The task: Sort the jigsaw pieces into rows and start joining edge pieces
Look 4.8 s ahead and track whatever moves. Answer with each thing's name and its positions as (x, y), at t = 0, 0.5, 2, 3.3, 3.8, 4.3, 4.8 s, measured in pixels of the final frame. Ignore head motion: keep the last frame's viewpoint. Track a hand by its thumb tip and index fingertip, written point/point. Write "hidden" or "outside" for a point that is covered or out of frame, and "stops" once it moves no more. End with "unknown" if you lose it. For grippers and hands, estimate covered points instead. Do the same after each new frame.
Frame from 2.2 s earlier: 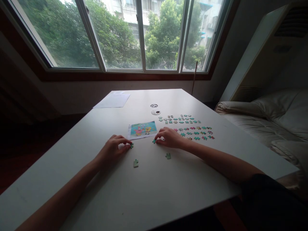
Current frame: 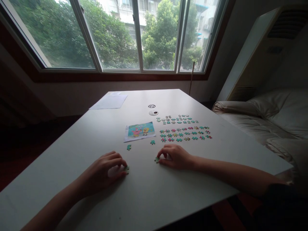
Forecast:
teal edge jigsaw piece: (158, 118) (158, 118) (158, 118) (158, 118) (157, 117) (132, 139) (130, 145)
left hand: (124, 171)/(126, 170) (123, 161)/(124, 160) (124, 152)/(128, 149) stops
right hand: (161, 162)/(158, 159) (161, 164)/(158, 160) (160, 165)/(157, 160) (160, 116)/(160, 116) (158, 118)/(158, 117) (134, 140)/(133, 139) (132, 145)/(131, 144)

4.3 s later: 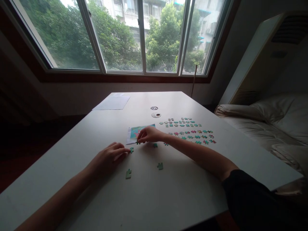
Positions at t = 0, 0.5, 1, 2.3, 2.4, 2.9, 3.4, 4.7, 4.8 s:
teal edge jigsaw piece: (138, 142) (135, 148) (135, 148) (135, 149) stops
right hand: (138, 143)/(137, 142) (136, 147)/(135, 147) (136, 148)/(136, 147) (141, 152)/(137, 152) stops

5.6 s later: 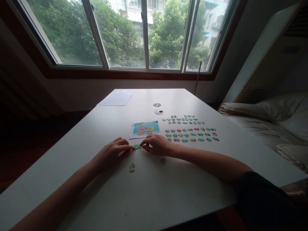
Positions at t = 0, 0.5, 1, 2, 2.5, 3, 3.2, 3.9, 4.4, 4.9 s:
left hand: (130, 150)/(136, 150) (130, 150)/(136, 150) (130, 150)/(135, 150) (130, 146)/(132, 137) (131, 146)/(133, 136) stops
right hand: (145, 147)/(140, 147) (145, 147)/(141, 148) (145, 147)/(141, 148) (155, 131)/(153, 131) (156, 132)/(153, 131) (156, 132)/(153, 131) (156, 132)/(155, 130) (157, 132)/(156, 129) (175, 119)/(173, 118) (198, 122)/(197, 120)

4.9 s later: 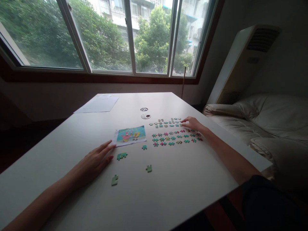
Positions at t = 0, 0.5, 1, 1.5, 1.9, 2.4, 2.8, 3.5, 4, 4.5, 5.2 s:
green edge jigsaw piece: (181, 124) (182, 124) (160, 132) (129, 153) (125, 158) (126, 160) (130, 154) (127, 155) (126, 156) stops
left hand: (112, 156)/(116, 145) (112, 157)/(116, 148) (116, 159)/(119, 152) (125, 159)/(126, 158) (123, 157)/(124, 158) (124, 157)/(125, 159) (114, 157)/(117, 155) (113, 161)/(121, 158) (113, 161)/(121, 159) (113, 161)/(121, 160) (110, 160)/(120, 158)
right hand: (182, 125)/(182, 123) (182, 125)/(182, 124) (160, 134)/(159, 131) (131, 152)/(134, 152) (127, 163)/(129, 153) (129, 165)/(128, 158) (133, 158)/(132, 152) (128, 157)/(129, 153) (128, 158)/(128, 153) (126, 157)/(126, 154) (131, 155)/(127, 157)

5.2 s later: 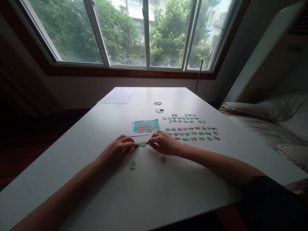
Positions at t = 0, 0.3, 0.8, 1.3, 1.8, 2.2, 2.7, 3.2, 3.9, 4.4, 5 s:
left hand: (132, 146)/(140, 145) (130, 146)/(137, 145) (131, 147)/(137, 147) (130, 147)/(137, 147) (130, 146)/(136, 147) stops
right hand: (151, 144)/(147, 146) (150, 147)/(145, 149) (150, 148)/(146, 149) (150, 146)/(146, 147) (149, 146)/(145, 147) (150, 146)/(146, 147) (149, 146)/(145, 148) (149, 146)/(144, 148) (148, 147)/(144, 148) (147, 147)/(142, 147) (165, 142)/(161, 141)

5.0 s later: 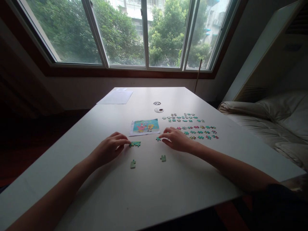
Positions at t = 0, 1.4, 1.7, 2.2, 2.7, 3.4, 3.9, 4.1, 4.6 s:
green edge jigsaw piece: (164, 117) (164, 117) (164, 117) (164, 117) (164, 117) (149, 130) (140, 142) stops
left hand: (125, 144)/(133, 145) (130, 146)/(137, 147) (130, 146)/(137, 147) (128, 145)/(134, 146) (128, 145)/(134, 146) (134, 142)/(137, 141) (138, 145)/(138, 146) (137, 143)/(138, 145) (136, 143)/(137, 145)
right hand: (163, 140)/(159, 139) (163, 142)/(158, 142) (163, 142)/(158, 141) (168, 117)/(164, 115) (165, 119)/(161, 117) (150, 131)/(149, 130) (142, 144)/(142, 141) (141, 143)/(140, 141) (144, 142)/(143, 142)

